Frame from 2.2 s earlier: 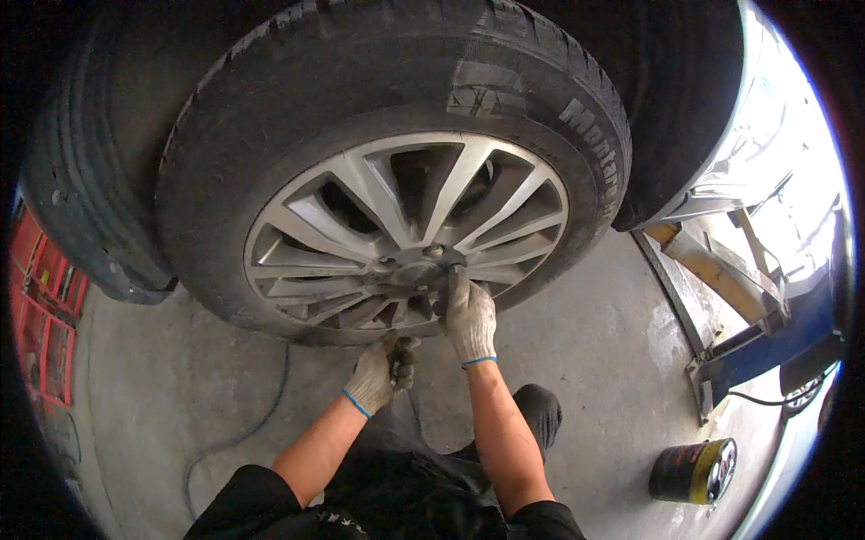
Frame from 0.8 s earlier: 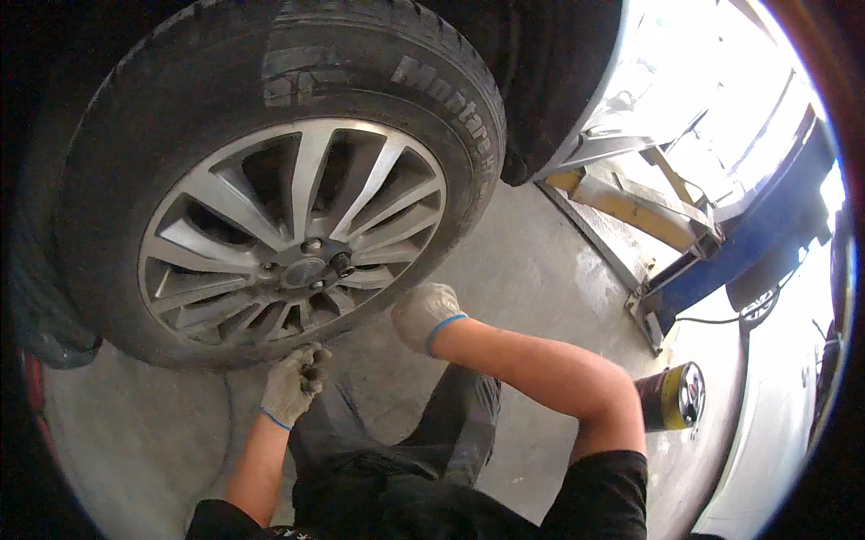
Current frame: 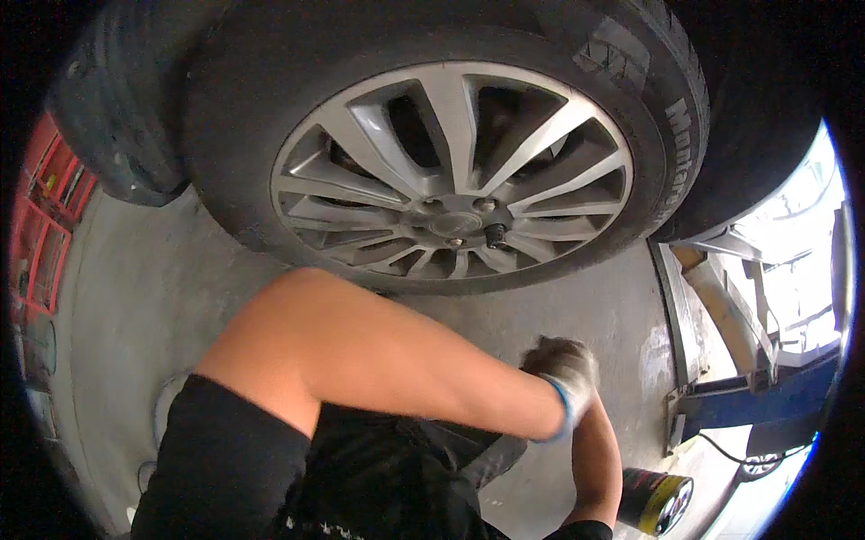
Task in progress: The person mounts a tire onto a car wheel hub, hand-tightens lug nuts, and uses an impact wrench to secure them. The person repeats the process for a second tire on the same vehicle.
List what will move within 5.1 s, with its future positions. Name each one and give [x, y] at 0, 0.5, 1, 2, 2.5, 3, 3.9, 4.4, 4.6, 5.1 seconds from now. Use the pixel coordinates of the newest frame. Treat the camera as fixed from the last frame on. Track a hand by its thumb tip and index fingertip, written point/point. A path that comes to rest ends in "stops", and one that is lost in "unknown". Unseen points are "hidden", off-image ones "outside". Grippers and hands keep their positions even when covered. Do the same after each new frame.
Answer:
dark metal lug socket: [496, 235] [496, 235] [496, 235] [496, 235] [496, 235] [505, 236] [436, 297] [429, 280] [423, 258] [420, 237]
silver lug nut: hidden hidden hidden hidden hidden hidden [431, 280] [425, 265] [420, 247] hidden
left hand: [548, 403]/[549, 393] [477, 423]/[479, 411] [487, 438]/[488, 425] [550, 463]/[549, 448] [451, 365]/[444, 358] [436, 320]/[440, 319] [421, 270]/[427, 267] [402, 274]/[408, 266] [391, 270]/[400, 261] [379, 273]/[391, 277]
right hand: [544, 355]/[549, 354] [570, 386]/[574, 400] [572, 406]/[577, 414] [570, 391]/[575, 404] [533, 300]/[546, 293] [497, 239]/[496, 249] [422, 311]/[446, 303] [417, 295]/[434, 287] [408, 271]/[433, 273] [420, 242]/[418, 254]

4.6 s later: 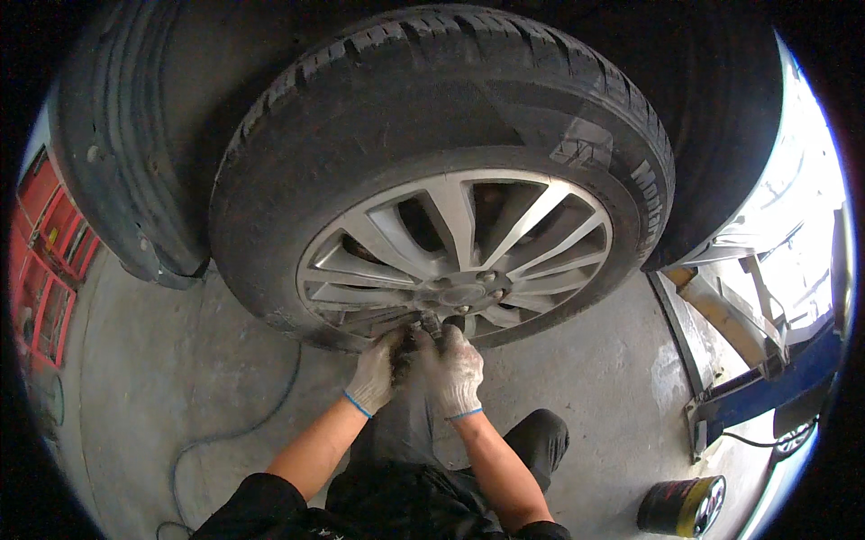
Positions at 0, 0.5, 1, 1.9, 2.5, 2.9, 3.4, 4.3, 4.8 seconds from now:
dark metal lug socket: [432, 328] [428, 310] [428, 311] [430, 313] [430, 341] [425, 363] [442, 300] [431, 293] [422, 285]
left hand: [404, 340]/[410, 331] [392, 343]/[403, 345] [384, 347]/[394, 340] [369, 343]/[379, 339] [378, 343]/[385, 335] [406, 350]/[411, 342] [399, 343]/[403, 331] [375, 332]/[386, 325] [374, 331]/[385, 324]
right hand: [419, 339]/[442, 338] [426, 313]/[425, 322] [422, 318]/[436, 314] [439, 307]/[417, 306] [438, 333]/[415, 344] [414, 378]/[433, 354] [430, 313]/[451, 314] [422, 297]/[435, 299] [416, 297]/[438, 300]

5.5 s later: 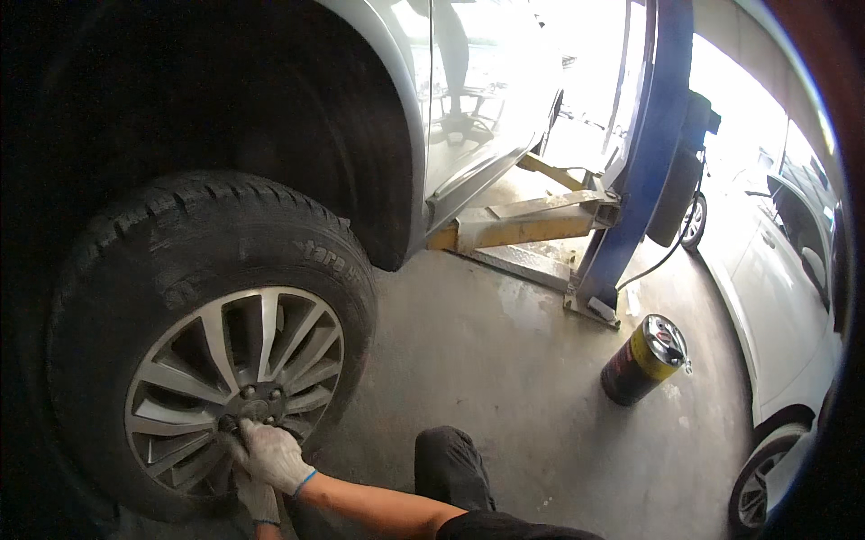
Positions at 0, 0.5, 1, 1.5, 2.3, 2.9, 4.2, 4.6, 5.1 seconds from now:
gray pneumatic impact wrench: hidden hidden hidden outside outside outside [383, 470] [321, 496] [312, 476]
left hand: [268, 460]/[239, 449] [271, 469]/[251, 461] [265, 471]/[256, 468] outside outside outside [357, 527]/[371, 514] [248, 500]/[259, 472] [235, 466]/[259, 446]
right hand: [233, 438]/[248, 428] [240, 440]/[251, 436] [275, 469]/[275, 452] [220, 453]/[204, 442] [328, 538]/[331, 534] outside [407, 504]/[390, 461] [352, 523]/[348, 478] [364, 498]/[367, 486]

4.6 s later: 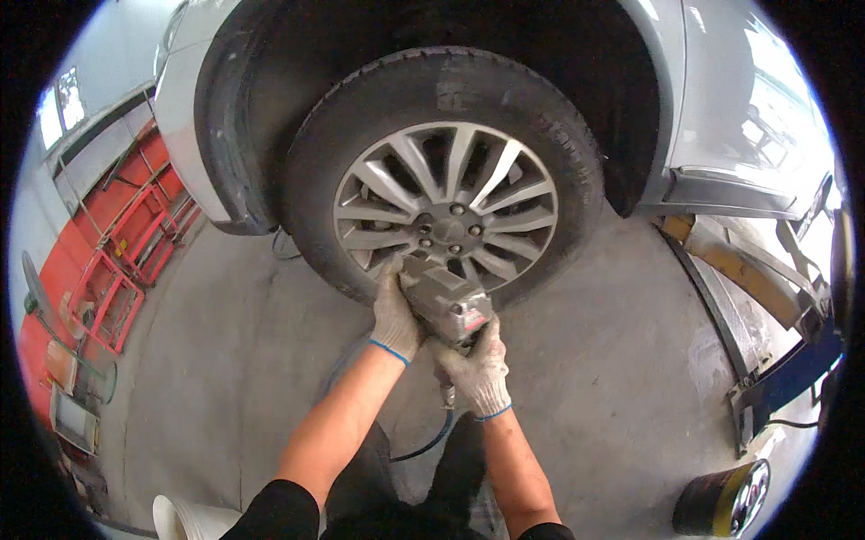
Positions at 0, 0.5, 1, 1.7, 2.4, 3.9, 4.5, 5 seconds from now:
dark metal lug socket: [424, 224] [424, 224] [424, 224] [424, 224] [424, 224] [436, 225] [435, 224] [462, 248]
gray pneumatic impact wrench: [445, 302] [453, 291] [470, 294] [464, 309] [458, 303] [450, 293] [448, 290] [468, 326]
blue air hose: [430, 443] [438, 393] [369, 313] [328, 338] [326, 332] [340, 317] [340, 314] [335, 323]
left hand: [398, 256]/[423, 255] [410, 243]/[438, 248] [439, 249]/[466, 260] [427, 245]/[458, 254] [429, 236]/[453, 240] [425, 217]/[454, 229] [424, 219]/[452, 229] [462, 254]/[481, 269]
right hand: [440, 341]/[474, 314] [468, 337]/[479, 333] [477, 339]/[482, 348] [443, 340]/[450, 320] [426, 332]/[434, 323] [416, 330]/[426, 314] [422, 322]/[432, 305] [438, 334]/[452, 313]

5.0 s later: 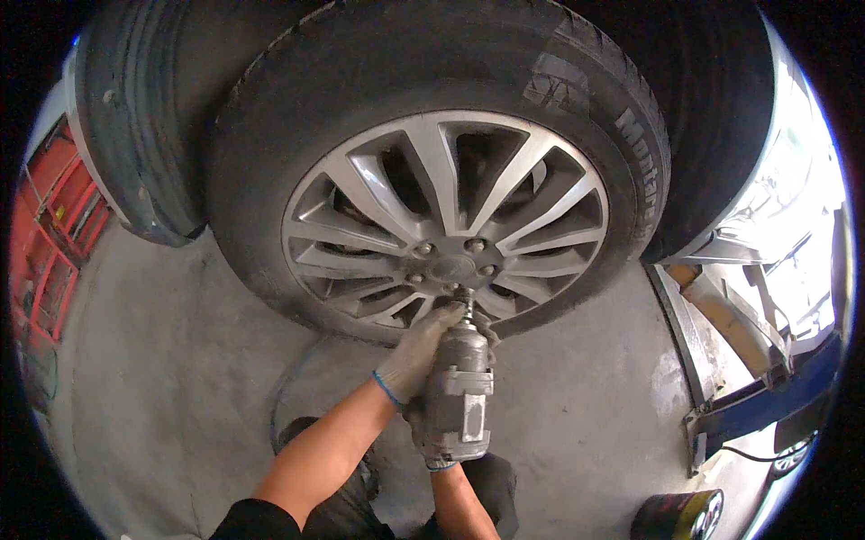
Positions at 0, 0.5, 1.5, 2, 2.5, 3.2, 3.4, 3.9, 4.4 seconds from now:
dark metal lug socket: [464, 296] [493, 275] [492, 271] [489, 288] [451, 292] [450, 290] [452, 289] [453, 289] [441, 302]
gray pneumatic impact wrench: [459, 391] [497, 359] [499, 347] [501, 369] [462, 370] [458, 360] [458, 356] [459, 353] [451, 379]
blue air hose: [281, 385] [295, 379] [297, 375] [291, 380] stops
left hand: [461, 302]/[483, 323] [488, 285]/[510, 300] [486, 268]/[509, 282] [493, 293]/[507, 309] [451, 295]/[465, 311] [450, 285]/[466, 300] [453, 281]/[468, 298] [450, 281]/[466, 295] [439, 305]/[457, 321]
right hand: [413, 390]/[433, 364] [442, 383]/[464, 354] [453, 368]/[468, 341] [450, 384]/[473, 351] [412, 395]/[432, 365] [409, 379]/[426, 348] [413, 374]/[425, 349] [416, 372]/[428, 349] [408, 389]/[422, 358]

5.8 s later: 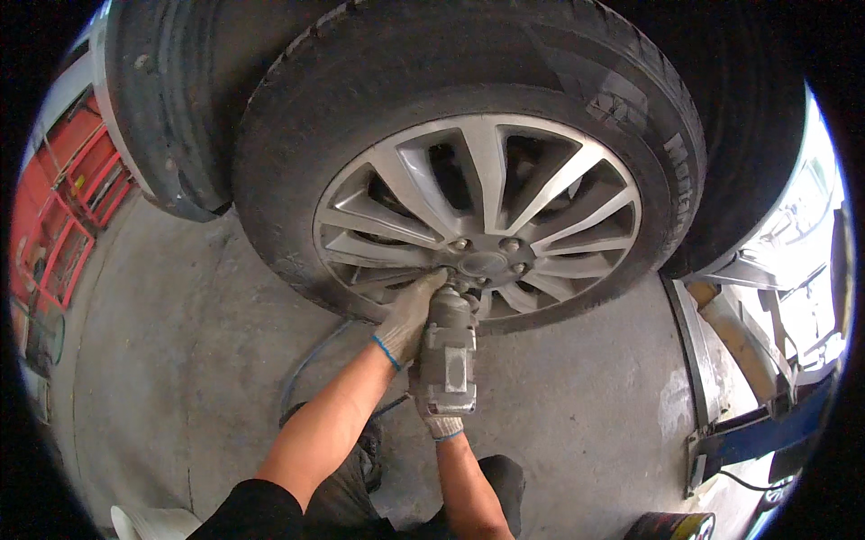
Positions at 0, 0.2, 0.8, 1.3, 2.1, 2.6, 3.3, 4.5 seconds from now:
dark metal lug socket: [447, 275] [449, 274] [461, 276] [468, 250] [471, 270] [510, 251] [509, 245] [517, 279]
gray pneumatic impact wrench: [449, 354] [447, 347] [462, 370] [476, 336] [474, 356] [517, 347] [519, 333] [525, 361]
left hand: [444, 272]/[460, 285] [438, 267]/[459, 283] [457, 282]/[480, 298] [456, 246]/[478, 259] [466, 269]/[494, 284] [511, 258]/[526, 274] [506, 243]/[537, 262] [522, 278]/[533, 293]
right hand: [408, 368]/[424, 343] [410, 365]/[423, 343] [419, 378]/[440, 341] [421, 365]/[438, 336] [428, 372]/[445, 342] [463, 370]/[485, 341] [463, 354]/[483, 322] [462, 372]/[478, 349]

